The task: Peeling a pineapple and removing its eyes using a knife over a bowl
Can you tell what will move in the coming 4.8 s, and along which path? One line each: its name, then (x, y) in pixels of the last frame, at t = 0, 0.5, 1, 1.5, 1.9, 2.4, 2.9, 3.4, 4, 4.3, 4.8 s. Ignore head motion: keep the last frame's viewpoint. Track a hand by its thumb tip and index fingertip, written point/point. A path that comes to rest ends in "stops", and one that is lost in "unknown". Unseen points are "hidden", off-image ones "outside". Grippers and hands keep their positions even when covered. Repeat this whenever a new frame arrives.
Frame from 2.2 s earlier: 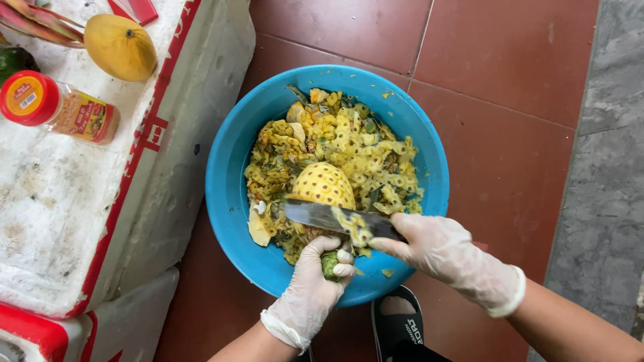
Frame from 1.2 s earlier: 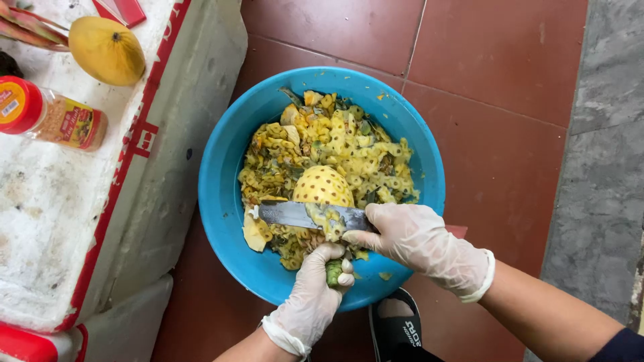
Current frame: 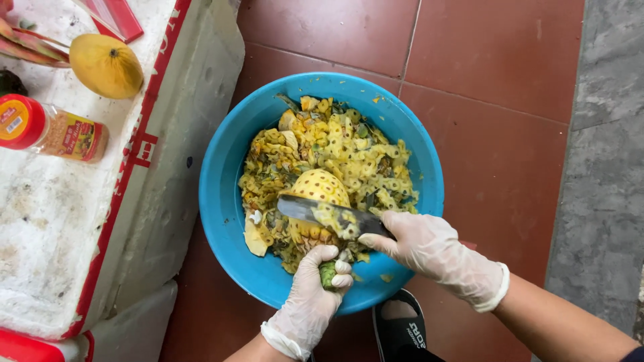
long knife with wooden handle: (356, 221) (349, 206) (381, 203) (360, 242) (339, 211) (344, 205) (373, 191) (353, 217) (358, 213) (373, 202) (353, 212)
left hand: (336, 253)/(333, 250) (333, 260)/(330, 260) (336, 259)/(292, 232) (335, 255)/(328, 249) (340, 249)/(332, 246) (344, 258)/(325, 250) (340, 262)/(329, 258) (343, 259)/(336, 257) (341, 261)/(335, 258) (336, 264)/(330, 260) (338, 254)/(332, 253)
right hand: (364, 240)/(390, 232) (354, 223)/(383, 228) (374, 184)/(379, 229) (375, 265)/(405, 257) (346, 228)/(375, 224) (346, 217)/(378, 225) (362, 169)/(377, 221) (357, 231)/(387, 232) (361, 228)/(390, 233) (353, 186)/(374, 224) (357, 229)/(379, 227)

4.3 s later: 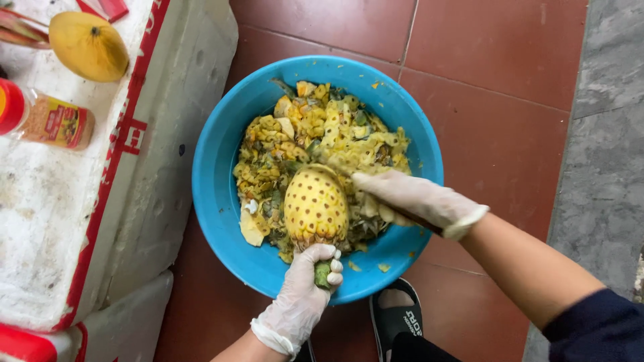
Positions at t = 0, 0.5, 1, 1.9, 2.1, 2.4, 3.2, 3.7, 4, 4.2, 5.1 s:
peeled yellow pineapple: (316, 205) (315, 200) (315, 201) (310, 200) (310, 200) (311, 203) (312, 207) (314, 206) (314, 206) (314, 209) (328, 230)
long knife with wooden handle: (370, 191) (350, 202) (356, 217) (340, 208) (347, 214) (342, 190) (359, 209) (353, 185) (343, 211) (343, 176) (393, 201)
left hand: (333, 254)/(327, 251) (335, 245)/(329, 243) (336, 248)/(326, 246) (324, 242)/(319, 243) (325, 243)/(321, 242) (329, 248)/(324, 247) (327, 257)/(323, 257) (328, 257)/(322, 257) (329, 255)/(323, 255) (328, 256)/(324, 255) (332, 322)/(321, 242)
right hand: (350, 175)/(371, 213) (355, 219)/(377, 216) (363, 237)/(396, 234) (347, 227)/(379, 222) (354, 233)/(384, 230) (344, 206)/(375, 209) (367, 225)/(391, 225) (358, 193)/(380, 219) (348, 228)/(378, 223) (341, 182)/(362, 199) (403, 238)/(440, 234)

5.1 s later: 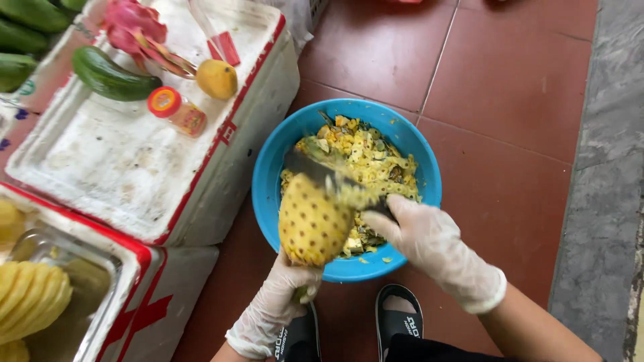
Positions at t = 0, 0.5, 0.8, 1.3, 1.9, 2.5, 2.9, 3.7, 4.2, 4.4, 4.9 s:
peeled yellow pineapple: (315, 219) (305, 210) (317, 212) (309, 184) (287, 185) (301, 199) (307, 211) (273, 195) (283, 193) (282, 192) (303, 206)
long knife with wooden handle: (360, 194) (370, 207) (360, 171) (360, 201) (332, 220) (342, 208) (332, 185) (313, 216) (311, 208) (314, 199) (322, 191)
left hand: (313, 286)/(311, 233) (306, 272)/(304, 233) (309, 286)/(298, 214) (308, 237)/(320, 223) (299, 224)/(295, 227) (311, 240)/(304, 246) (320, 255)/(314, 260) (293, 233)/(285, 236) (299, 234)/(289, 238) (301, 236)/(293, 239) (315, 251)/(310, 257)
right hand: (365, 218)/(397, 222) (380, 233)/(404, 232) (362, 186)/(387, 191) (371, 226)/(381, 239) (334, 241)/(364, 233) (351, 227)/(366, 231) (330, 197)/(355, 206) (316, 234)/(346, 230) (314, 223)/(344, 227) (316, 213)/(346, 218) (328, 205)/(352, 215)

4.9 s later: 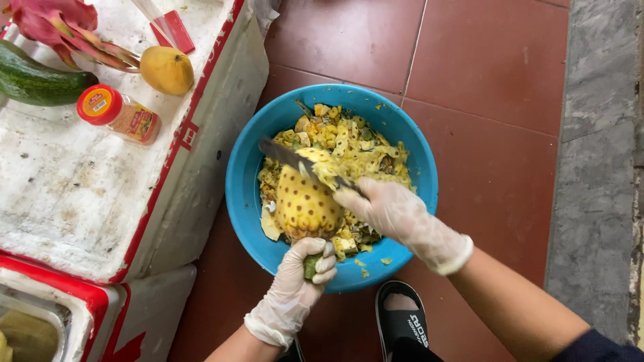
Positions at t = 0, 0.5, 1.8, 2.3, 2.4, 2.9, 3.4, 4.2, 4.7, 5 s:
peeled yellow pineapple: (309, 195) (304, 197) (304, 205) (300, 199) (304, 201) (308, 203) (313, 199) (309, 169) (307, 165) (303, 160)
long knife with wooden handle: (330, 179) (335, 182) (331, 183) (344, 203) (336, 192) (351, 199) (361, 192) (357, 208) (340, 159) (351, 203)
left hand: (322, 245)/(317, 251) (315, 248)/(307, 256) (316, 254)/(307, 263) (304, 252)/(306, 260) (307, 253)/(309, 262) (309, 258)/(300, 267) (309, 254)/(306, 264) (320, 222)/(309, 230) (327, 215)/(320, 218) (318, 202)/(299, 186)
right hand: (338, 195)/(364, 206) (340, 194)/(366, 213) (330, 199)/(358, 210) (348, 220)/(379, 225) (344, 211)/(371, 210) (358, 217)/(384, 224) (374, 215)/(386, 235) (367, 232)/(379, 215) (348, 179)/(367, 186) (365, 232)/(386, 216)

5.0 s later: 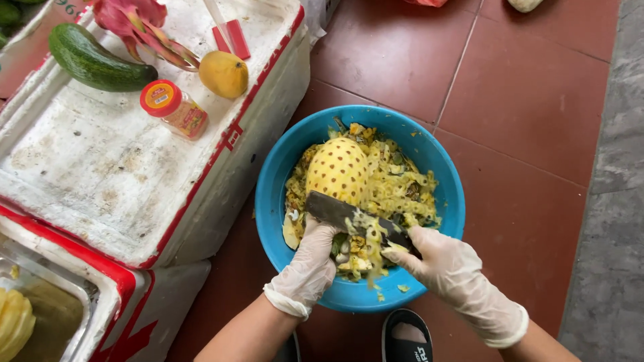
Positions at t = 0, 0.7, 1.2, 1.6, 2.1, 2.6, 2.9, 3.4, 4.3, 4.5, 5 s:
peeled yellow pineapple: (337, 178) (348, 185) (319, 204) (333, 206) (352, 188) (365, 149) (343, 153) (360, 177) (398, 199) (384, 194) (354, 177)
long knife with wooden handle: (379, 227) (371, 170) (425, 253) (440, 279) outside (451, 142) (391, 176) (419, 144) (441, 143) (432, 139) (484, 175)
left hand: (347, 221)/(328, 202) (368, 232)/(347, 213) (344, 247)/(325, 237) (356, 253)/(333, 238) (366, 251)/(340, 221) (370, 221)/(342, 165) (349, 219)/(321, 168) (359, 243)/(336, 192) (345, 178)/(375, 215) (352, 178)/(351, 200) (334, 204)/(327, 194)
right hand: (390, 258)/(413, 245) (379, 192)/(405, 207) (420, 247)/(425, 275) (439, 273)/(439, 304) outside (440, 181)/(458, 185) (394, 198)/(419, 202) (414, 141)/(412, 177) (446, 149)/(409, 155) (436, 153)/(412, 164) (471, 202)/(488, 135)

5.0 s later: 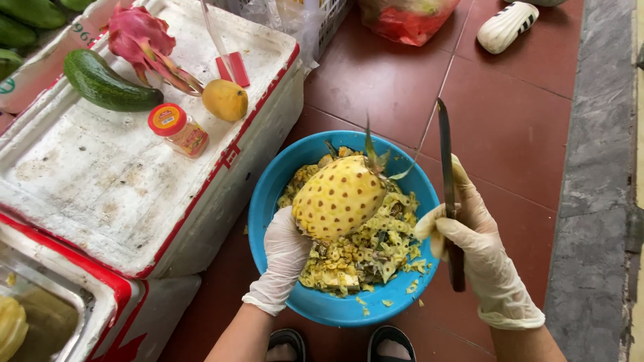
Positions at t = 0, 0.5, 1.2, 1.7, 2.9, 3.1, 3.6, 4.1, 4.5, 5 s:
peeled yellow pineapple: (339, 197) (336, 220) (332, 232) (327, 231) (340, 233) (339, 245) (344, 245) (342, 252) (339, 263) (350, 257)
long knife with wooden handle: (450, 196) (390, 234) (388, 236) (382, 229) (406, 226) (401, 231) (406, 231) (402, 233) (402, 239) (433, 259)
left hand: (321, 221)/(314, 213) (323, 232)/(318, 208) (300, 244)/(296, 226) (295, 252)/(292, 237) (308, 235)/(312, 227) (307, 244)/(301, 243) (305, 240)/(310, 238) (303, 232)/(310, 230) (292, 248)/(301, 246) (288, 248)/(299, 246)
right hand: (439, 220)/(452, 162) (399, 274)/(409, 185) (391, 266)/(383, 205) (387, 256)/(382, 205) (410, 245)/(390, 191) (412, 251)/(389, 206) (404, 251)/(397, 200) (408, 255)/(397, 202) (404, 261)/(388, 214) (416, 239)/(408, 199)

